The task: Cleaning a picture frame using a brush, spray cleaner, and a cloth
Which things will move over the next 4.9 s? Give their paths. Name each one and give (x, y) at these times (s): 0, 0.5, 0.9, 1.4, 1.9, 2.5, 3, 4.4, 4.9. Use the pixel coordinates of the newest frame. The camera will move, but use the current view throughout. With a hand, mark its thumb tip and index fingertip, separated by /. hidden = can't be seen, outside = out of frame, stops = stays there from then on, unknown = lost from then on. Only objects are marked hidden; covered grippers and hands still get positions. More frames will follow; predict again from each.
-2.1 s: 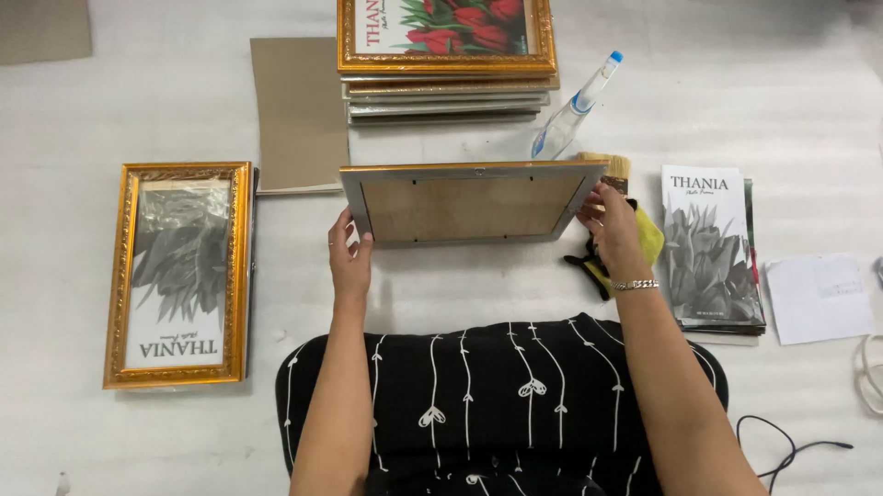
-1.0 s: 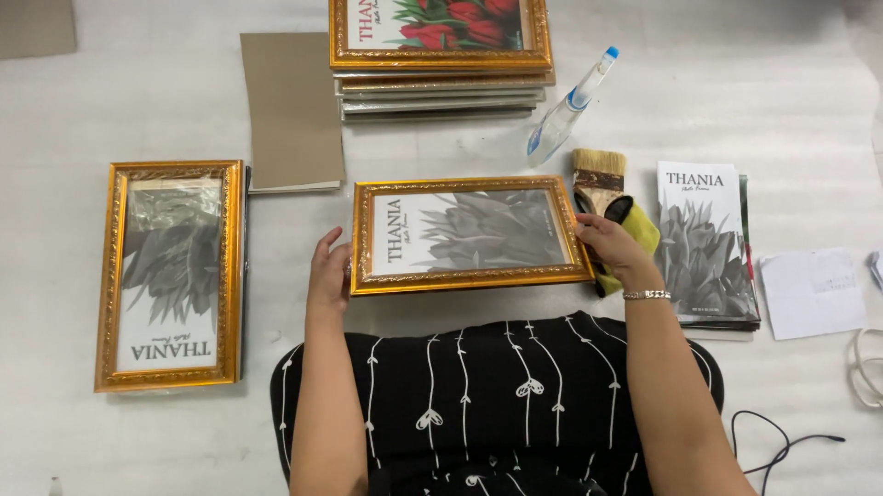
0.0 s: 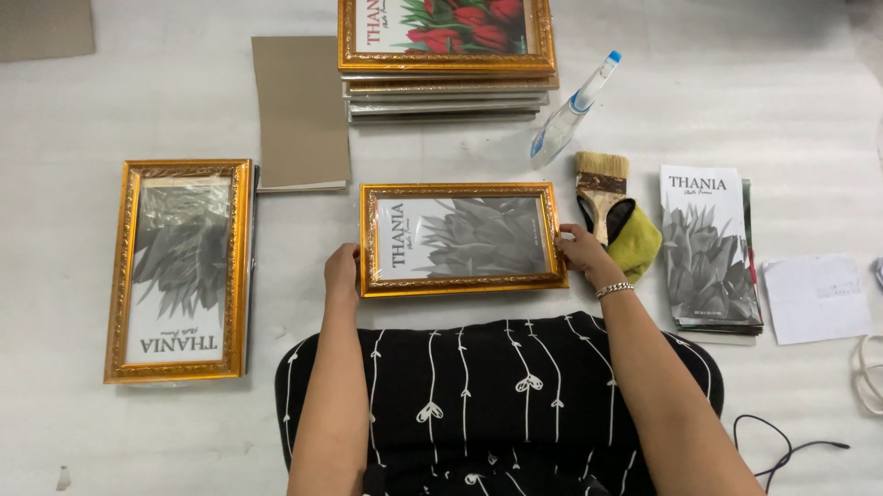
wide wooden paintbrush: (600, 193) (600, 193) (600, 193) (608, 194) (626, 210) (567, 253) (553, 237) (401, 243) (407, 216)
left hand: (360, 245)/(364, 244) (373, 255)/(354, 254) (376, 262)/(359, 255) (372, 258)/(348, 245) (372, 254)/(349, 244) (374, 253)/(353, 245) (371, 252)/(352, 245) (337, 237)/(344, 237) (340, 239)/(345, 244)
right hand: (556, 238)/(559, 229) (549, 243)/(559, 236) (568, 232)/(573, 231) (591, 242)/(614, 237) (624, 207)/(627, 198) (555, 250)/(550, 242) (541, 235)/(539, 225) (395, 234)/(397, 225) (420, 223)/(404, 206)

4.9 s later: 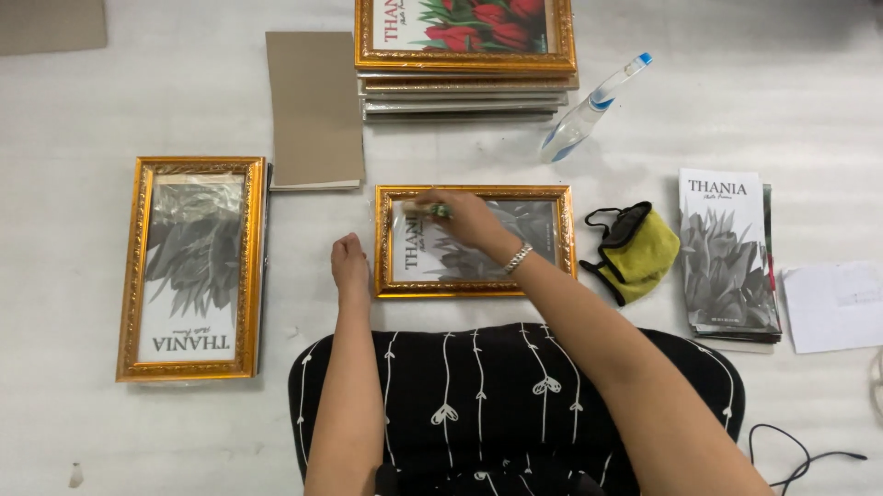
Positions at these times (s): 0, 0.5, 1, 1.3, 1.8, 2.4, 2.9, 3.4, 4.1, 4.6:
wide wooden paintbrush: (425, 211) (565, 209) (424, 208) (575, 207) (437, 233) (447, 243) (596, 221) (470, 255) (541, 228) (496, 248)
right hand: (434, 219)/(418, 201) (554, 226)/(565, 219) (410, 211)/(422, 192) (567, 206)/(569, 190) (432, 236)/(433, 212) (436, 258)/(438, 228) (577, 229)/(588, 224) (468, 261)/(463, 235) (542, 227)/(544, 212) (496, 246)/(489, 230)

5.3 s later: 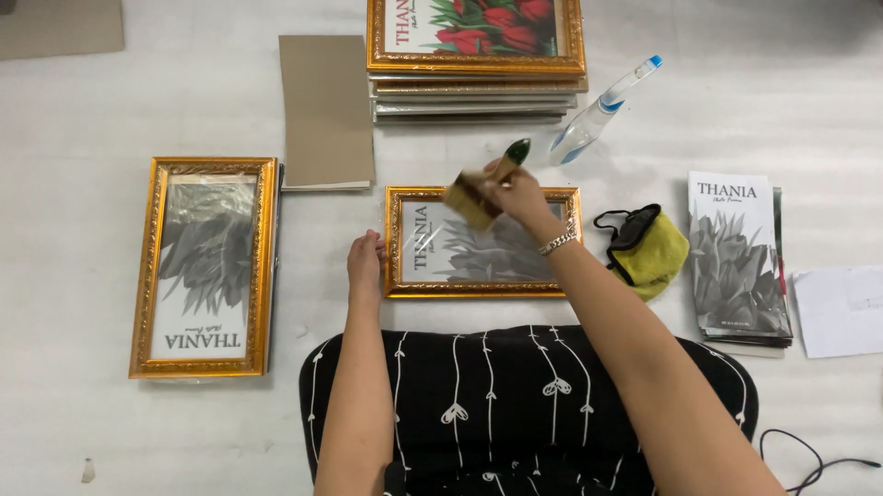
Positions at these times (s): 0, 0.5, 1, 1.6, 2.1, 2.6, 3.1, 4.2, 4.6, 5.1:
wide wooden paintbrush: (486, 189) (443, 208) (415, 238) (480, 190) (566, 206) (380, 233) (604, 239) (602, 218) (633, 176) (612, 197)
left hand: (370, 230)/(377, 236) (369, 229)/(379, 234) (347, 233)/(361, 234) stops
right hand: (481, 188)/(487, 175) (437, 208)/(437, 194) (411, 235)/(415, 230) (476, 194)/(482, 179) (562, 215)/(569, 195) (371, 248)/(377, 234) (587, 239)/(601, 231) (585, 225)/(588, 210) (622, 197)/(612, 185) (614, 183)/(606, 175)

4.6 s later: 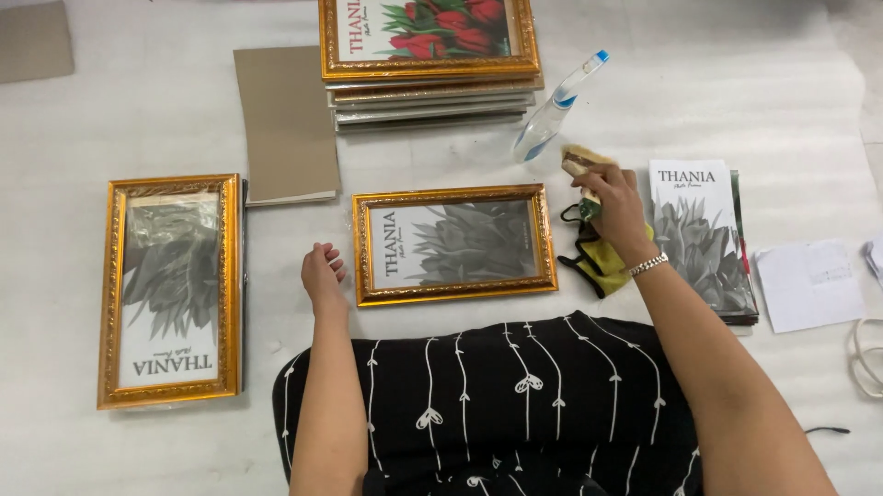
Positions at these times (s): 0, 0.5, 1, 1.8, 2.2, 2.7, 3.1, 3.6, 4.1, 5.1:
wide wooden paintbrush: (589, 174) (577, 195) (584, 193) stops
clear spray bottle with blue nozzle: (556, 110) (556, 110) (561, 112) (596, 270) (509, 272) (564, 116) (559, 108) stops
yellow cloth with black trim: (604, 258) (604, 258) (604, 258) (604, 258) (604, 258) (604, 258) (604, 258) (616, 254) (526, 264) (504, 258)
left hand: (317, 245)/(330, 246) (318, 245)/(330, 247) (319, 249)/(333, 247) (322, 247)/(335, 247) (321, 247)/(333, 247) (319, 248)/(335, 244) (319, 244)/(333, 245) (324, 245)/(335, 247) (346, 251)/(340, 252) (354, 247)/(324, 241)
right hand: (585, 194)/(574, 183) (579, 180)/(572, 172) (554, 97)/(597, 75) (540, 251)/(569, 251) (457, 246)/(475, 252) (567, 108)/(588, 79) (571, 136)/(602, 106) (616, 230)/(614, 209) (518, 235)/(492, 219) (508, 244)/(494, 226)

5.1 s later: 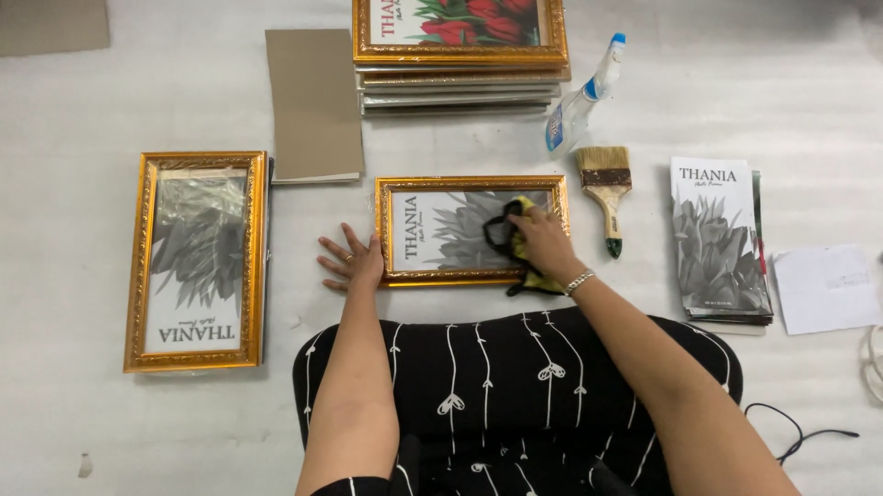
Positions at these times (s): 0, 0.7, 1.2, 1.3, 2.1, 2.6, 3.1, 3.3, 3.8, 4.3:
yellow cloth with black trim: (528, 248) (545, 249) (411, 235) (440, 222) (416, 218) (549, 213) (414, 222) (444, 243) (481, 216) (466, 244)
right hand: (523, 238)/(510, 220) (556, 249)/(542, 240) (410, 232)/(396, 219) (440, 214)/(428, 202) (406, 216)/(393, 195) (558, 213)/(555, 192) (392, 229)/(392, 199) (446, 256)/(423, 244) (483, 234)/(488, 198) (468, 262)/(446, 243)

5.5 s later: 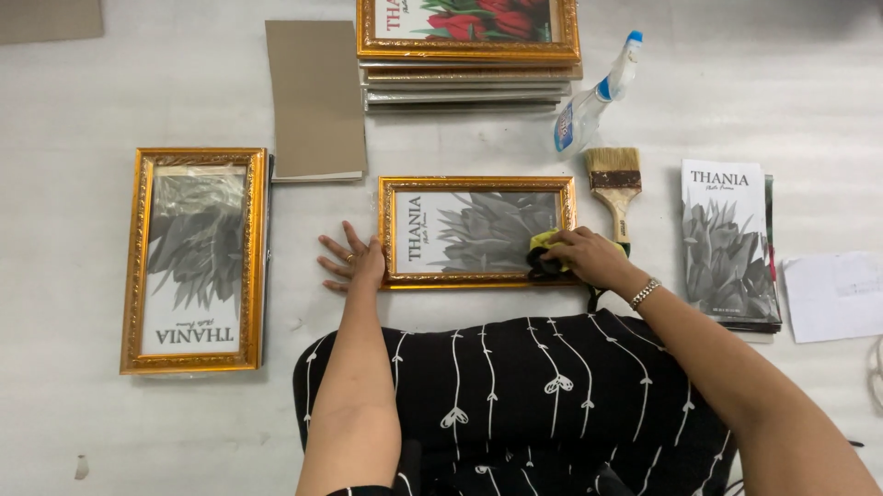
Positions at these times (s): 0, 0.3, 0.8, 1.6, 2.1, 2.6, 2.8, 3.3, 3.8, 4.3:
yellow cloth with black trim: (560, 258) (468, 266) (519, 261) (479, 257) (431, 273) (416, 275) (417, 250) (421, 285) (426, 224) (523, 233)
right hand: (565, 259)/(547, 256) (456, 267)/(436, 266) (523, 262)/(503, 260) (485, 259)/(464, 250) (434, 279)/(411, 270) (417, 278)/(400, 269) (413, 248)/(397, 240) (423, 289)/(404, 279) (426, 206)/(413, 187) (528, 220)/(525, 201)

